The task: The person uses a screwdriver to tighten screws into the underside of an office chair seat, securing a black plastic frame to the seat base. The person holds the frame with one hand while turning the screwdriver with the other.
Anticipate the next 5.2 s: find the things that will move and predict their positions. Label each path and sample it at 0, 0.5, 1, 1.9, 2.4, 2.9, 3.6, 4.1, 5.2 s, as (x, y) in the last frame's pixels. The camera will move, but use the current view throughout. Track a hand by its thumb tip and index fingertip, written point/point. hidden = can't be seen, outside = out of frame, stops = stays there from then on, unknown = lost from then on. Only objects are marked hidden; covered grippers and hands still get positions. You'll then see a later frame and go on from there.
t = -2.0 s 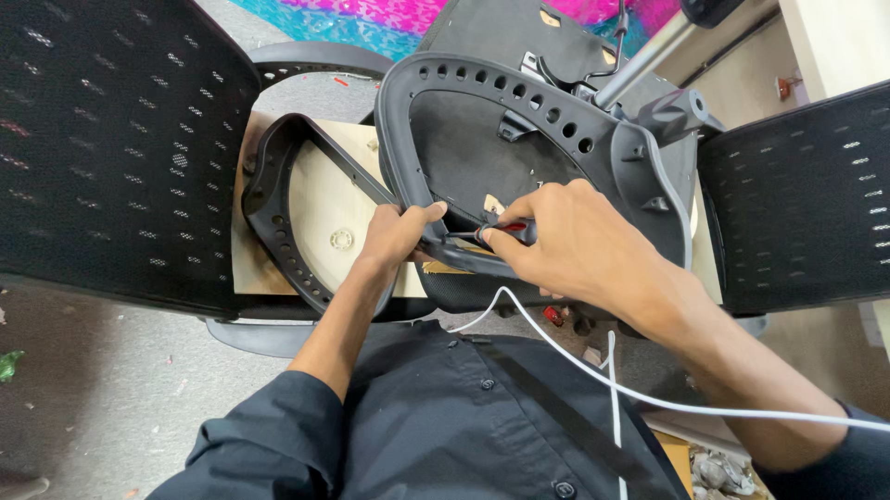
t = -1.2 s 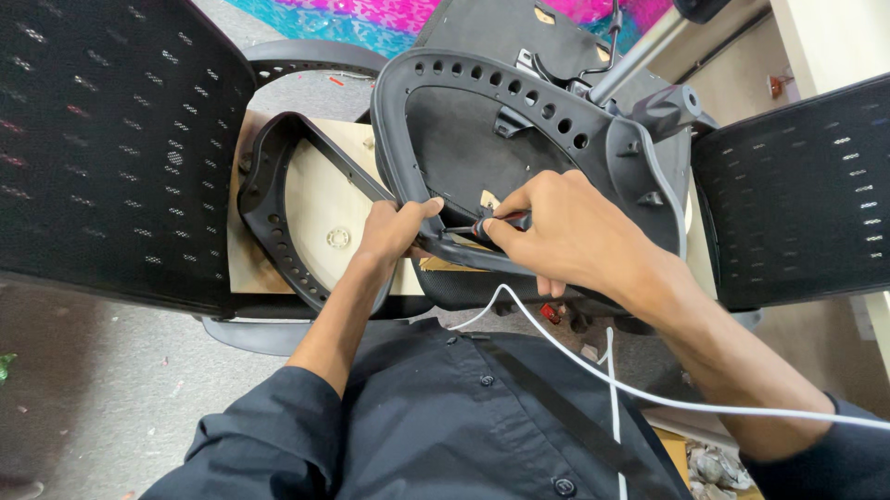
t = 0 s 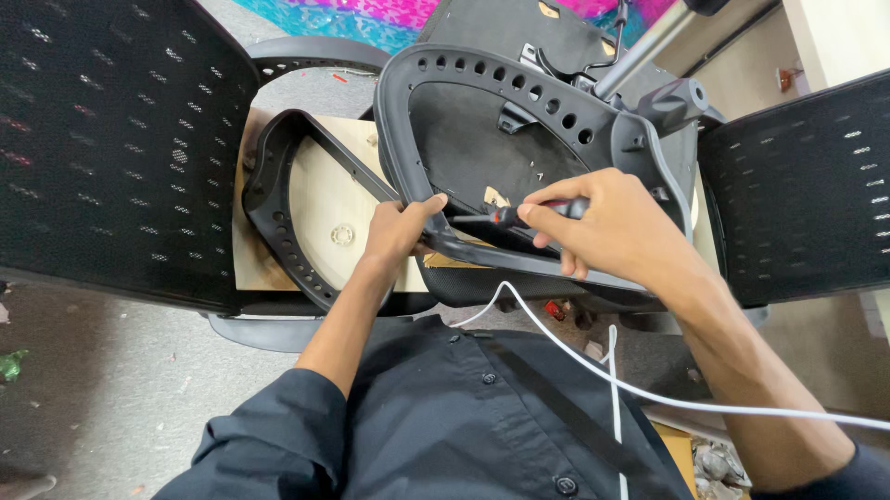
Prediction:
red and black screwdriver: (517, 217) (572, 199) (604, 214) (601, 217) (589, 224) (573, 218) (570, 219) (568, 219) (521, 194)
black plastic armrest frame with holes: (544, 100) (554, 102) (554, 102) (554, 102) (554, 102) (554, 102) (554, 102) (554, 102) (539, 132)
small dark screw: hidden hidden hidden hidden (502, 180) (481, 182) (480, 193) (474, 186) (432, 177)
left hand: (440, 199)/(434, 222) (427, 165)/(412, 150) (514, 168)/(525, 161) (498, 172)/(508, 151) (481, 177)/(487, 172) (454, 183)/(466, 174) (447, 195)/(463, 185) (460, 164)/(453, 149) (392, 165)/(382, 163)
right hand: (526, 214)/(524, 212) (592, 208)/(585, 196) (628, 227)/(623, 217) (624, 230)/(618, 220) (625, 233)/(608, 221) (607, 226)/(590, 213) (612, 219)/(585, 219) (611, 216)/(588, 228) (538, 203)/(537, 188)

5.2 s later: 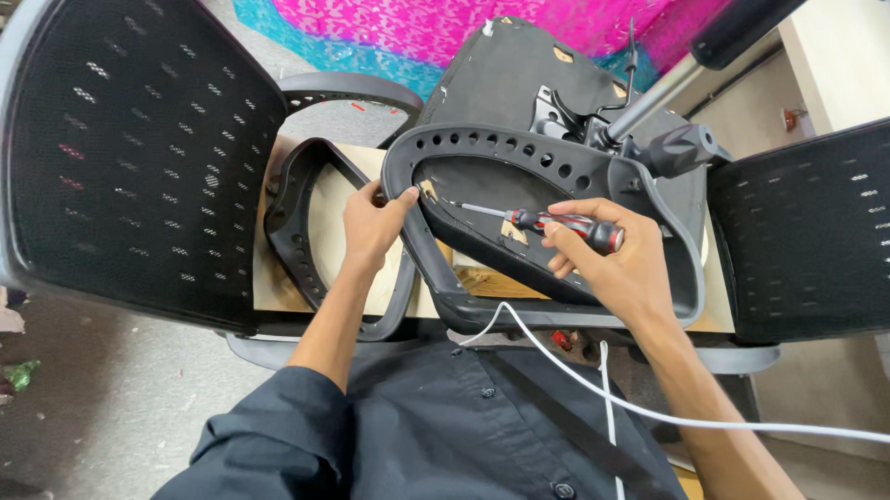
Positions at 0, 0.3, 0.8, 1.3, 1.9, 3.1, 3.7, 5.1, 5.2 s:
black plastic armrest frame with holes: (556, 164) (548, 144) (567, 142) stops
left hand: (413, 191)/(404, 190) (423, 158)/(398, 147) (456, 165)/(433, 162) stops
right hand: (553, 230)/(552, 216) (550, 233)/(550, 220) (556, 227)/(556, 217) (555, 223)/(553, 212) (557, 210)/(561, 213) (550, 256)/(554, 212) (550, 217)/(558, 233) (535, 216)/(535, 204) (534, 231)/(541, 212)

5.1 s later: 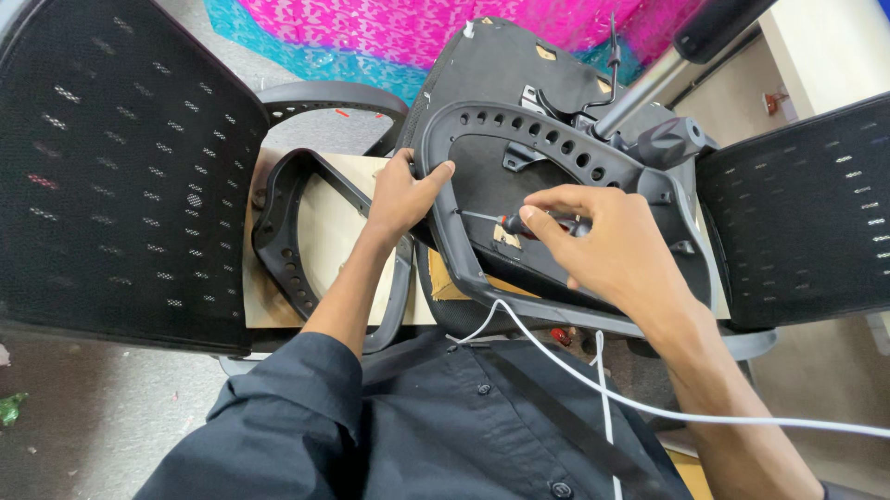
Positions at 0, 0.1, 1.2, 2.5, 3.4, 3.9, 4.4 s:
red and black screwdriver: (520, 225) (523, 221) (523, 227) (509, 217) (514, 219) (506, 208) (514, 207)
right hand: (529, 219)/(528, 206) (529, 234)/(535, 213) (522, 251)/(539, 218) (517, 240)/(516, 205) (523, 248)/(518, 203) (515, 197)/(529, 211) (526, 226)/(519, 188)

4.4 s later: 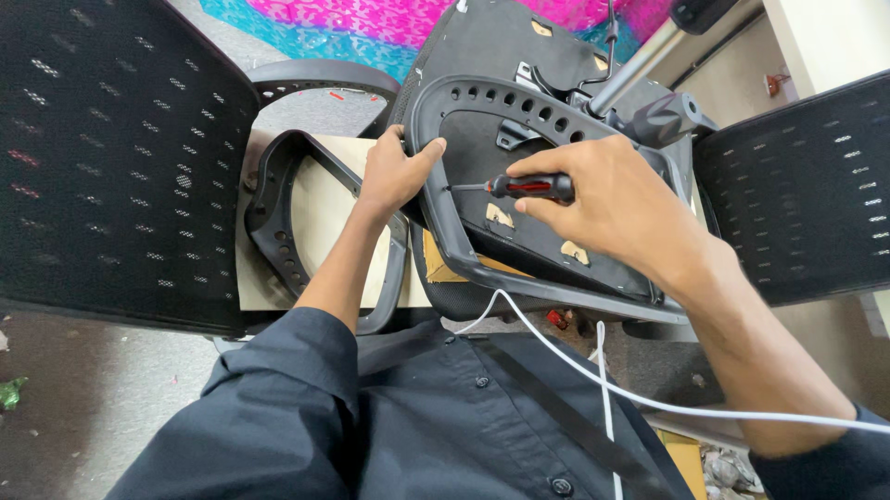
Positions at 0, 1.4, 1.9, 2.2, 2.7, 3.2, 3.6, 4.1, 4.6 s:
red and black screwdriver: (509, 186) (504, 180) (502, 189) (498, 181) (504, 194) (500, 188) (499, 186) (498, 180) (495, 174)
right hand: (520, 206)/(514, 168) (519, 183)/(515, 179) (526, 211)/(508, 178) (510, 189)/(512, 173) (530, 214)/(499, 182) (497, 180)/(496, 165) (503, 209)/(500, 170) (508, 185)/(514, 157) (521, 164)/(518, 167)

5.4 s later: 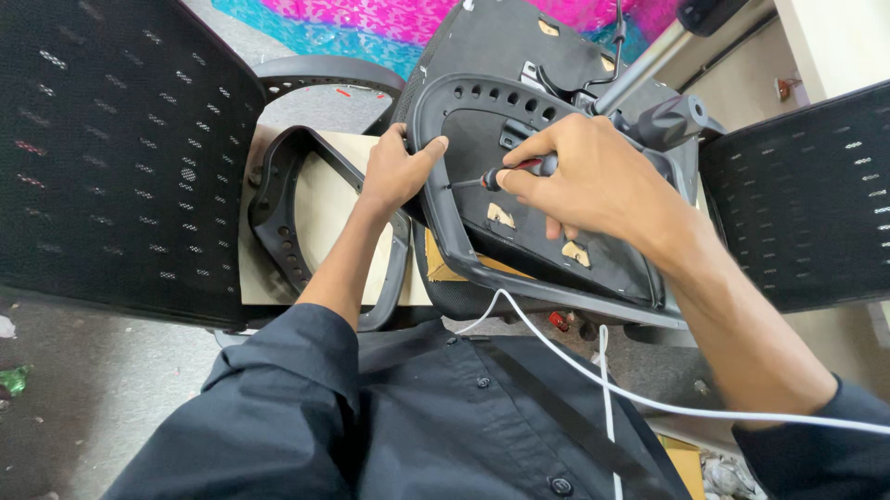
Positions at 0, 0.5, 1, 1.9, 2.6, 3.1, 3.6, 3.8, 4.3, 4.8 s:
right hand: (510, 179)/(516, 168) (520, 201)/(507, 166) (506, 189)/(514, 161) (497, 166)/(516, 166) (488, 170)/(494, 151) (512, 197)/(505, 162) (499, 193)/(511, 164) (498, 186)/(518, 171) (501, 215)/(501, 173) (492, 212)/(487, 178)

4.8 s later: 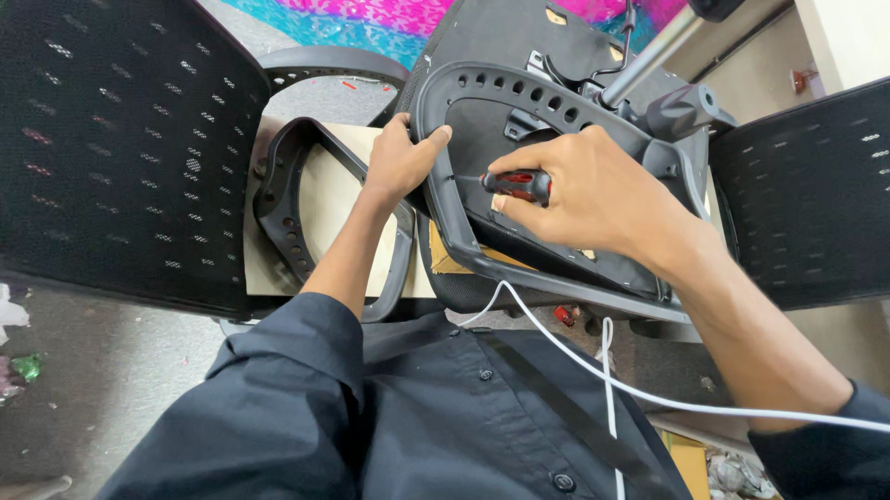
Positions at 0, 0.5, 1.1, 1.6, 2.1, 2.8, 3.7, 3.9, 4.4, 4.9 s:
red and black screwdriver: (501, 182) (521, 163) (522, 177) (509, 167) (513, 165) (514, 158) (492, 177) (500, 159) (510, 170) (538, 178)
right hand: (500, 203)/(495, 169) (480, 165)/(498, 166) (490, 135)/(501, 187) (471, 196)/(513, 196) (478, 148)/(500, 182) (478, 173)/(517, 183) (455, 207)/(508, 195) (460, 173)/(503, 186) (466, 159)/(494, 192) (564, 146)/(567, 191)

